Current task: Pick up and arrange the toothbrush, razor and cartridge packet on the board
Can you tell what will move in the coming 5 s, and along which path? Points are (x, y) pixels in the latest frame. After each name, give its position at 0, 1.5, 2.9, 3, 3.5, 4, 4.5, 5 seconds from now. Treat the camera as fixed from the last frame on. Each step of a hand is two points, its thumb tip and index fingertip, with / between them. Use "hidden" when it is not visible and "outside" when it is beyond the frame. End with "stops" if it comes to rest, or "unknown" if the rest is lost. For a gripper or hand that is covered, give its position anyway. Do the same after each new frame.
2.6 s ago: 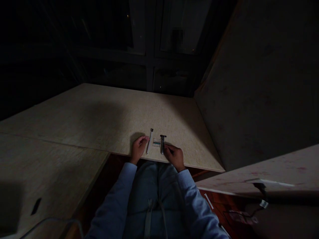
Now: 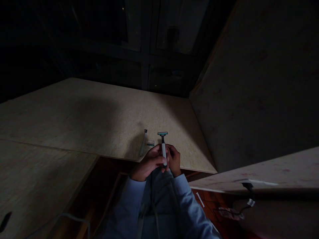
silver and black razor handle: (164, 151) (153, 155) (160, 150) (160, 148) (165, 146) (169, 148) (170, 150) (167, 143)
dark razor cartridge with green strip: (162, 133) (163, 146) (169, 150) (170, 150) (178, 145) (191, 147) (193, 148) (189, 147)
left hand: (167, 160)/(167, 153) (154, 145)/(157, 159) (159, 148)/(156, 160) (158, 146)/(157, 157) (165, 149)/(165, 153) (169, 152)/(168, 156) (170, 153)/(170, 157) (168, 145)/(168, 146)
right hand: (167, 148)/(163, 147) (162, 153)/(162, 141) (170, 156)/(168, 143) (171, 156)/(169, 143) (176, 150)/(178, 140) (188, 151)/(193, 143) (191, 151)/(194, 144) (186, 151)/(191, 143)

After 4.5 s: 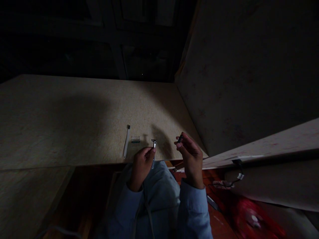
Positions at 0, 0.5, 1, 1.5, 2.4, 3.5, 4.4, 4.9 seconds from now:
white toothbrush with dark bristles: (127, 141) (127, 141) (127, 138) (124, 143) (136, 149) (150, 155) (148, 155) (149, 158)
silver and black razor handle: (154, 147) (152, 138) (151, 144) stops
dark razor cartridge with green strip: (179, 139) (175, 139) (167, 139) (161, 141) (157, 143) (165, 143) stops
left hand: (156, 149)/(157, 153) (154, 139)/(156, 140) (133, 139)/(132, 137) (122, 149)/(124, 146) (136, 157)/(142, 153) (146, 168)/(151, 151) (146, 167)/(151, 151) (147, 172)/(152, 157)
right hand: (178, 144)/(181, 134) (173, 144)/(177, 134) (166, 145)/(168, 135) (159, 148)/(164, 136) (154, 150)/(159, 135) (162, 148)/(168, 134) (158, 150)/(163, 137) (161, 148)/(165, 136)

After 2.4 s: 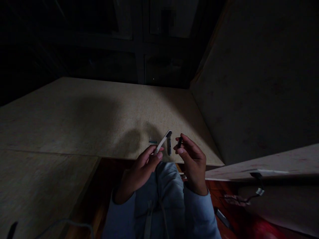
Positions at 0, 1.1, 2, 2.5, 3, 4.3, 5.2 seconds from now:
white toothbrush with dark bristles: (159, 146) (173, 153) (171, 153) (172, 156) (170, 159) (163, 144) (163, 145)
dark razor cartridge with green strip: (179, 143) (187, 144) (183, 144) (185, 144) (185, 143) (179, 144) (169, 149)
left hand: (161, 153)/(163, 151) (171, 163)/(173, 150) (171, 163)/(172, 150) (171, 168)/(173, 156) (169, 171)/(171, 157) (165, 150)/(166, 148) (167, 149)/(164, 160)
right hand: (177, 149)/(181, 136) (184, 148)/(190, 136) (181, 150)/(184, 138) (183, 148)/(187, 138) (183, 147)/(187, 136) (177, 150)/(181, 137) (168, 155)/(168, 141)

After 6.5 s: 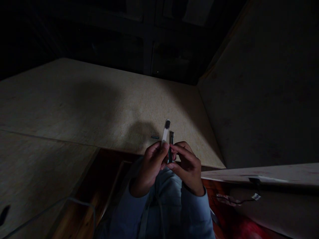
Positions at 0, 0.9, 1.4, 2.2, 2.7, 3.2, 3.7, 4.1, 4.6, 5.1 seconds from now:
white toothbrush with dark bristles: (164, 140) (174, 150) (171, 148) (176, 151) (177, 152) (175, 148) (171, 146) (169, 143) (166, 141) (163, 136)
dark razor cartridge with green strip: (169, 156) (191, 145) (187, 147) (193, 151) (195, 151) (192, 149) (190, 148) (192, 147) (195, 148) (199, 138)
left hand: (170, 142)/(170, 151) (172, 151)/(169, 163) (170, 148)/(170, 159) (173, 152)/(172, 164) (175, 153)/(169, 167) (172, 151)/(166, 164) (170, 148)/(169, 156) (165, 145)/(167, 154) (163, 143)/(165, 150) (164, 141)/(162, 140)
right hand: (167, 166)/(170, 146) (184, 149)/(191, 138) (180, 153)/(184, 141) (186, 157)/(189, 143) (188, 156)/(191, 143) (186, 157)/(188, 143) (184, 157)/(186, 142) (187, 157)/(189, 141) (190, 161)/(192, 142) (194, 145)/(196, 138)

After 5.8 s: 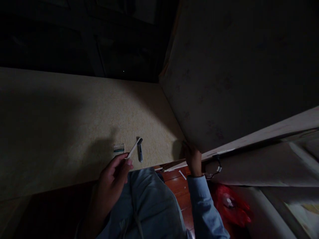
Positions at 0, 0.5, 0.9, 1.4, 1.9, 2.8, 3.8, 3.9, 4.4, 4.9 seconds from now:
white toothbrush with dark bristles: (131, 153) (133, 155) (129, 158) (122, 162) (119, 166) (117, 157) (137, 154) (137, 155) (164, 149) (177, 144)
left hand: (132, 160)/(130, 157) (135, 163)/(134, 159) (130, 166)/(130, 161) (123, 170)/(126, 164) (116, 172)/(124, 166) (117, 166)/(116, 151) (130, 170)/(136, 164) (131, 171)/(137, 165) (128, 169)/(131, 162) (130, 168)/(134, 162)
right hand: (186, 146)/(182, 145) (185, 145)/(184, 145) (186, 145)/(184, 146) (186, 146)/(185, 143) (177, 151)/(179, 145) (115, 167)/(114, 162) (130, 164)/(131, 160) (130, 165)/(131, 162) (162, 153)/(162, 152) (177, 145)/(174, 145)

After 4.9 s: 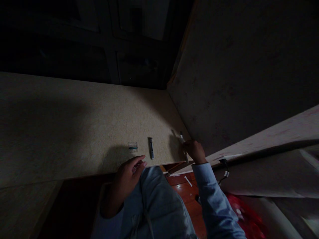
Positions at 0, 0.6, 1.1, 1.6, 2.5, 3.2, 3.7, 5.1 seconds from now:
left hand: (145, 162)/(147, 158) (143, 159)/(145, 157) (143, 159)/(144, 157) (141, 159)/(143, 157) (129, 152)/(132, 148) (132, 150)/(135, 152) (131, 149)/(136, 151) (134, 143)/(133, 146)
right hand: (184, 146)/(182, 146) (181, 146)/(183, 144) (181, 143)/(180, 145) (182, 145)/(181, 145) (186, 148)/(187, 147) (151, 149)/(153, 144) stops

